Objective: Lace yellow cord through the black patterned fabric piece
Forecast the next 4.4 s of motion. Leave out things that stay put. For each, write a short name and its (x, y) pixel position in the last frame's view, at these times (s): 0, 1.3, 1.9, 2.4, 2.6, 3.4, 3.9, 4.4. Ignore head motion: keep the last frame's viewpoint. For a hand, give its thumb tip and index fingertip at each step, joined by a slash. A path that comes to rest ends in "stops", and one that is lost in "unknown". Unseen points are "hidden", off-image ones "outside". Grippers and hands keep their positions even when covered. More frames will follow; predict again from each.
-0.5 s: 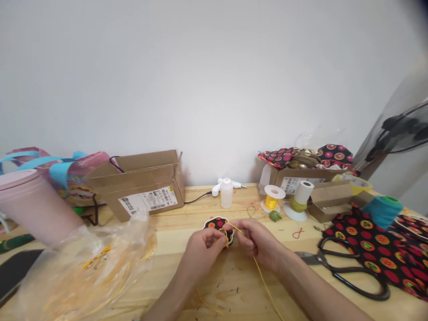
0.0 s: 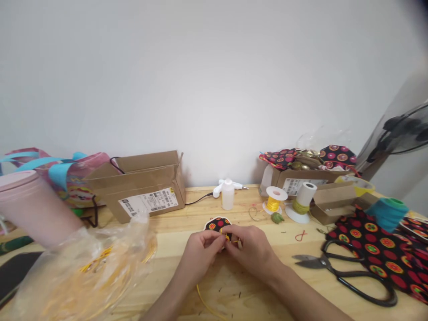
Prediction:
left hand: (227, 235)/(229, 244) (228, 239)/(225, 229) (226, 238)/(225, 231) (227, 242)/(229, 240) (226, 242)/(228, 240) (229, 241)/(228, 239) (230, 239)/(229, 244) (225, 237)/(229, 239)
right hand: (229, 240)/(221, 238) (233, 233)/(232, 239) (248, 220)/(249, 235) (227, 241)/(227, 240) (232, 234)/(228, 227) (235, 225)/(232, 231) (232, 233)/(229, 240) (236, 225)/(235, 231)

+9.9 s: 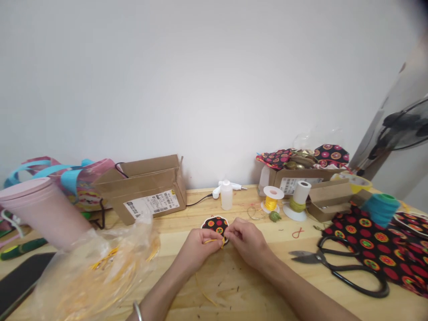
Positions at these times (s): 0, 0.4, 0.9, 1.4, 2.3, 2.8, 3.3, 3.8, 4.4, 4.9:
yellow cord: (223, 240) (221, 238) (222, 238) (223, 238) (222, 238) (223, 236) (221, 235) (221, 235) (221, 235) (220, 231)
left hand: (225, 239)/(225, 242) (224, 235)/(223, 237) (223, 236)/(224, 240) (224, 237)/(223, 241) (224, 240)/(222, 241) (225, 236)/(222, 236) (222, 233)/(223, 237) (223, 235)/(222, 237) (223, 234)/(223, 235) (220, 231)/(221, 232)
right hand: (229, 232)/(227, 238) (228, 231)/(226, 236) (227, 232)/(227, 237) (228, 231)/(228, 236) (225, 232)/(227, 233) (225, 229)/(225, 228) stops

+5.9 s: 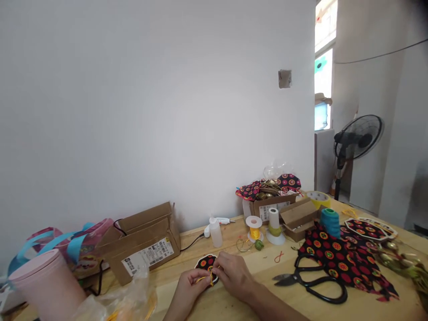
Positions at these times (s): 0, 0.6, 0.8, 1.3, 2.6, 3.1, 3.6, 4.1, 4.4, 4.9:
black patterned fabric piece with cream edging: (207, 268) (207, 263) (211, 262) (215, 260) (217, 253) stops
yellow cord: (211, 277) (212, 274) (220, 272) (224, 268) (222, 263) (221, 262) (220, 264) (219, 265) (220, 265) (220, 258)
left hand: (213, 275)/(214, 276) (213, 270)/(215, 275) (220, 265)/(222, 270) (223, 266)/(226, 270) (223, 261)/(227, 265) (221, 262)/(224, 266) (220, 263)/(219, 262) (221, 266)/(219, 262) (222, 268)/(221, 264) (221, 265)/(220, 266)
right hand: (215, 268)/(216, 269) (217, 267)/(217, 272) (223, 261)/(222, 267) (226, 257)/(227, 265) (225, 267)/(220, 269) (225, 262)/(224, 268) (225, 262)/(223, 267) (225, 263)/(222, 269) (225, 257)/(225, 266) (255, 230)/(261, 245)

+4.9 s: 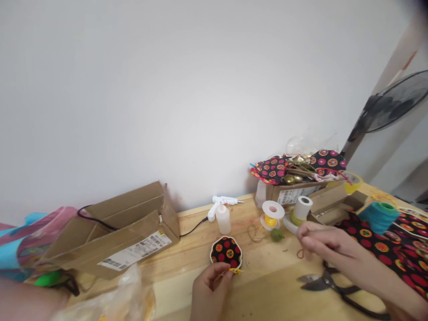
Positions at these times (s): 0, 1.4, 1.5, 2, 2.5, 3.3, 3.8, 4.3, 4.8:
black patterned fabric piece with cream edging: (226, 254) (231, 250) (231, 250) (235, 248) (234, 248) (236, 254) stops
yellow cord: (236, 270) (244, 260) (245, 258) (248, 255) (248, 254) (249, 260) (246, 262) stops
left hand: (234, 271)/(231, 269) (245, 269)/(247, 269) (247, 267)/(250, 267) (249, 263)/(249, 265) (250, 262)/(248, 259) (247, 262)/(248, 262) (246, 263)/(247, 258) stops
right hand: (298, 247)/(305, 266) (248, 243)/(247, 252) (249, 242)/(247, 252) (252, 235)/(251, 244) (250, 237)/(248, 245) (252, 240)/(252, 247) (252, 248)/(251, 245) (243, 257)/(240, 262) (244, 258)/(242, 261)

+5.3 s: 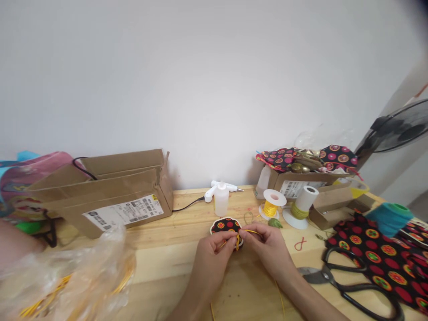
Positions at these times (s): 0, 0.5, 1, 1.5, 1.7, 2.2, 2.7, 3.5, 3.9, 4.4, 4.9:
left hand: (238, 238)/(241, 233) (238, 238)/(241, 238) (239, 238)/(242, 237) (238, 239)/(242, 238) (239, 239)/(242, 238) (240, 240)/(242, 239) (237, 239)/(241, 241) (237, 238)/(241, 241) (238, 240)/(242, 245) stops
right hand: (239, 232)/(239, 234) (240, 232)/(239, 235) (243, 230)/(240, 234) (243, 232)/(239, 235) (243, 231)/(239, 235) (243, 231)/(239, 235) (242, 234)/(237, 234) (241, 232)/(239, 240) (242, 233)/(240, 242) (241, 233)/(244, 245) (241, 231)/(244, 242)

